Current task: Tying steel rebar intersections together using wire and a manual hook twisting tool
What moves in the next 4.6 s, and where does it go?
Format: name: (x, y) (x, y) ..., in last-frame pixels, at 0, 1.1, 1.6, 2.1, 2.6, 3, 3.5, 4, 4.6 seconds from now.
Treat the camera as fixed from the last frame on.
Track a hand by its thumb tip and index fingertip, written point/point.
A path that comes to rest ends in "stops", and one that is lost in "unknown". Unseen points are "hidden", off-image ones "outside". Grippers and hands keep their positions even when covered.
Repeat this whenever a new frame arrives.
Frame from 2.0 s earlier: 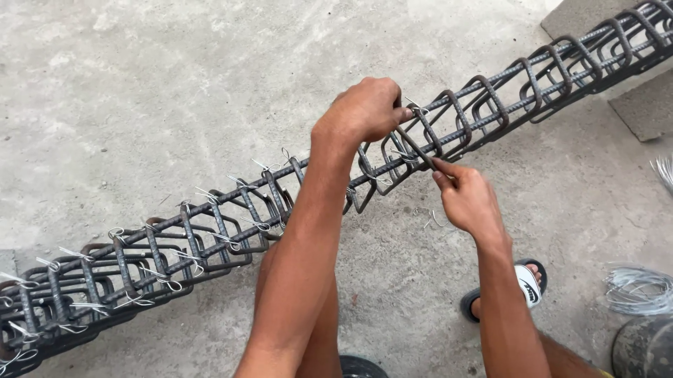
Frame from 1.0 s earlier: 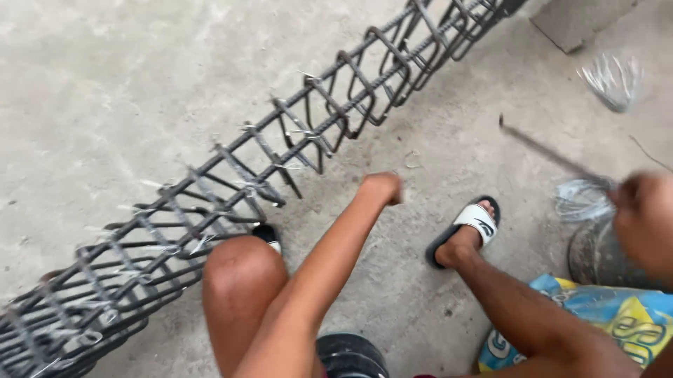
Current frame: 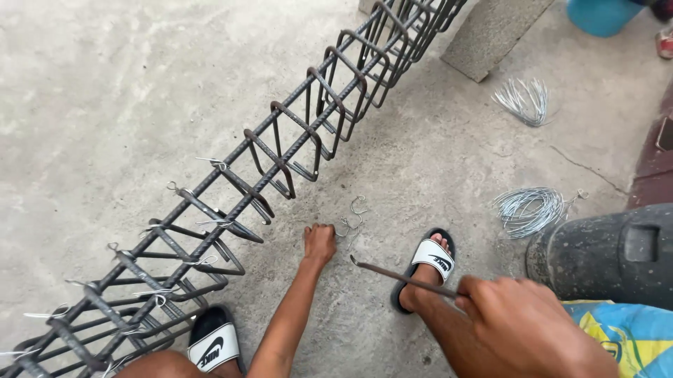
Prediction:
steel hook twisting tool with T-handle: (426, 286) (309, 132) (354, 89) (345, 94) (341, 95) (322, 105) (329, 105) (289, 125) (276, 164)
left hand: (327, 239)/(331, 239) (300, 298)/(300, 296) (311, 317)/(314, 303) (306, 315)/(310, 309) (302, 317)/(302, 311) (307, 316)/(303, 309) (307, 303)/(312, 302) (306, 305)/(312, 299) (311, 302)/(315, 299)
right hand: (458, 305)/(481, 321) (337, 149)/(346, 147) (378, 115)/(377, 115) (369, 107)/(379, 116) (366, 114)/(370, 117) (344, 120)/(352, 123) (352, 127)/(355, 127) (322, 148)/(325, 142) (307, 189)/(315, 187)

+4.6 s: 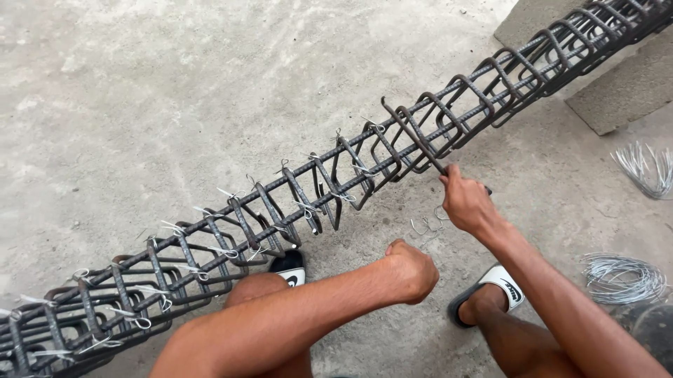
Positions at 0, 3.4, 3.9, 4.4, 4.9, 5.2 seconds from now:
steel hook twisting tool with T-handle: (425, 148) (434, 118) stops
short piece of silver tie wire: hidden hidden hidden hidden (489, 144) (452, 171)
right hand: (440, 179)/(444, 181) (591, 323)/(600, 316) outside (601, 210)/(546, 212) (501, 139)/(489, 157) (463, 160)/(467, 185)

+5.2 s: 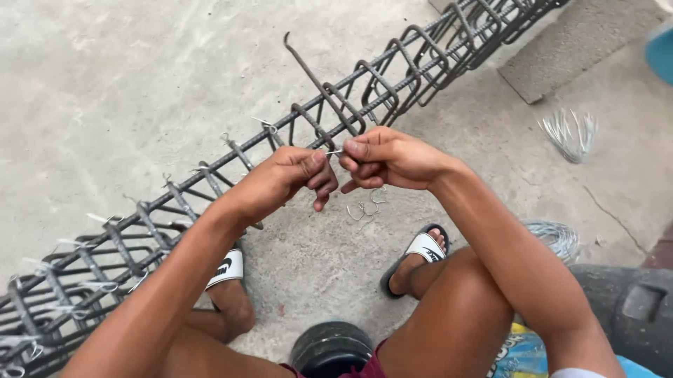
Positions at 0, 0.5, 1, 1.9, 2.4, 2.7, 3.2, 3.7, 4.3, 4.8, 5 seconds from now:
steel hook twisting tool with T-handle: (325, 94) (325, 94) (325, 94) (325, 94) (325, 94) (325, 94) (325, 94) (325, 94) (335, 97) (327, 91) (253, 208)
short piece of silver tie wire: (334, 152) (358, 195) (381, 286) (382, 259) (363, 217) (359, 208) (360, 242) (360, 255) hidden hidden hidden
left hand: (327, 151)/(312, 184) (349, 195)/(333, 224) (367, 286)/(353, 315) (365, 259)/(341, 289) (353, 209)/(350, 243) (343, 196)/(351, 234) (355, 234)/(333, 266) (352, 249)/(329, 280) (304, 313)/(300, 317) (313, 305)/(310, 309) (311, 331)/(307, 332)
right hand: (349, 139)/(356, 166) (369, 186)/(384, 208) (401, 278)/(415, 300) (394, 248)/(417, 261) (372, 218)/(378, 233) (378, 209)/(384, 224) (370, 242)/(400, 270) (370, 250)/(400, 263) (359, 125)/(375, 102) (341, 141)/(339, 114) (281, 239)/(284, 210)

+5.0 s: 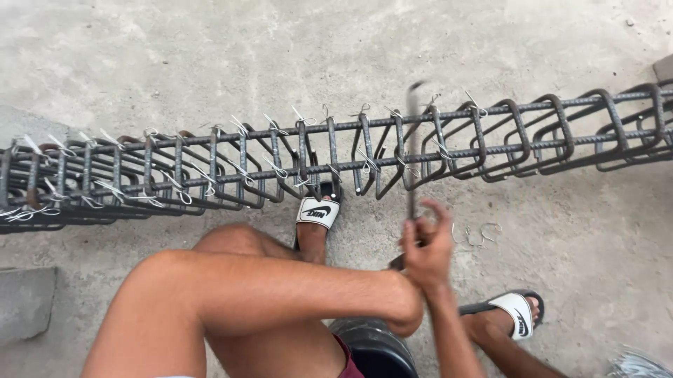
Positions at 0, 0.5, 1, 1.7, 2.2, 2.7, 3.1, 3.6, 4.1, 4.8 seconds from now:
steel hook twisting tool with T-handle: (412, 178) (385, 169) (356, 184) (386, 161) (394, 165) (393, 162) (460, 157) (519, 120) (555, 105) (579, 105)
short piece of silver tie wire: hidden hidden hidden hidden hidden hidden hidden hidden (501, 99) (540, 176)
left hand: (390, 314)/(385, 312) (371, 323)/(370, 314) (376, 320)/(372, 314) (381, 320)/(372, 319) (388, 318)/(375, 317) (385, 309)/(377, 305) (402, 277)/(392, 281) (416, 252)/(406, 254) (476, 104)/(456, 126) (531, 163)/(493, 179)
right hand: (411, 219)/(430, 195) (380, 210)/(387, 192) (362, 221)/(366, 199) (394, 194)/(394, 174) (397, 204)/(399, 183) (402, 202)/(403, 180) (460, 200)/(465, 179) (521, 162)/(522, 140) (572, 141)/(574, 114) (569, 186)/(557, 178)

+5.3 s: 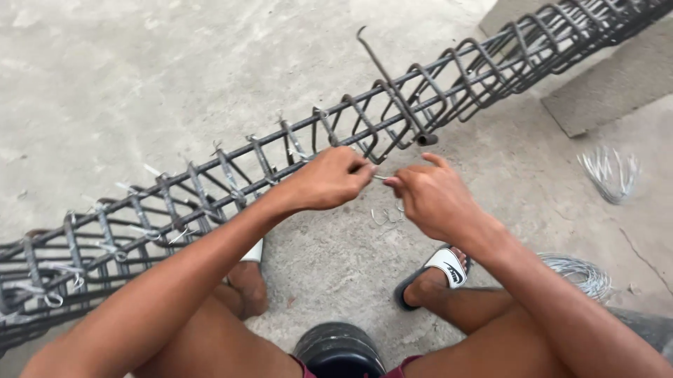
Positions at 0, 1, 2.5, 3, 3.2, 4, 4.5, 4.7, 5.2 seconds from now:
short piece of silver tie wire: (380, 177) (358, 137) (339, 156) (346, 161) (350, 164) hidden hidden hidden hidden
left hand: (369, 177)/(344, 196) (354, 138)/(334, 164) (312, 151)/(314, 150) (315, 148)/(311, 145) (316, 143)/(316, 142) (347, 161)/(337, 135) (347, 152)/(337, 134) (349, 146)/(334, 139) (341, 138)/(326, 112)
right hand: (392, 183)/(404, 197) (372, 143)/(368, 150) (349, 161)/(345, 170) (353, 161)/(355, 178) (353, 161)/(358, 178) (351, 143)/(360, 168) (382, 116)/(380, 133) (429, 85)/(426, 81) (401, 111)/(407, 106)

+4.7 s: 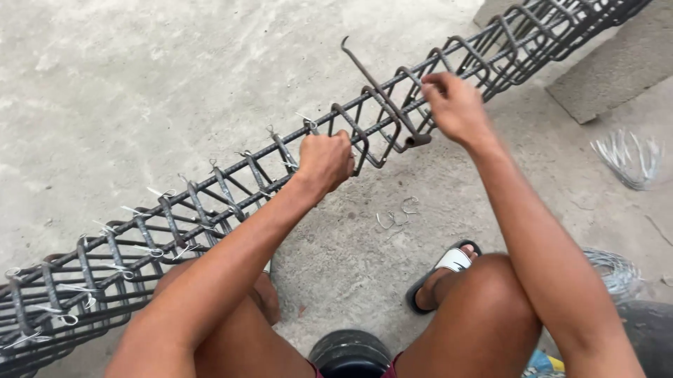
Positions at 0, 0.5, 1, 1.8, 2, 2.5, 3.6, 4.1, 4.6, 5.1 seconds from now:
steel hook twisting tool with T-handle: (382, 93) (379, 90) (382, 84) (382, 83) (387, 88) (456, 159) (324, 233) (317, 236) (352, 239) (378, 231)
left hand: (348, 155)/(332, 149) (339, 147)/(323, 123) (351, 148)/(330, 141) (354, 146)/(334, 143) (352, 144)/(334, 143) (341, 143)/(324, 148) (338, 142)/(329, 141) (334, 147)/(326, 147) (345, 152)/(337, 140) (349, 148)/(349, 148)
right hand: (422, 89)/(420, 85) (397, 117)/(404, 112) (397, 114)/(410, 100) (404, 123)/(406, 103) (408, 118)/(406, 106) (493, 188)/(491, 171) (339, 266)/(336, 250) (334, 269)/(324, 251) (392, 304)/(376, 281) (406, 310)/(394, 219)

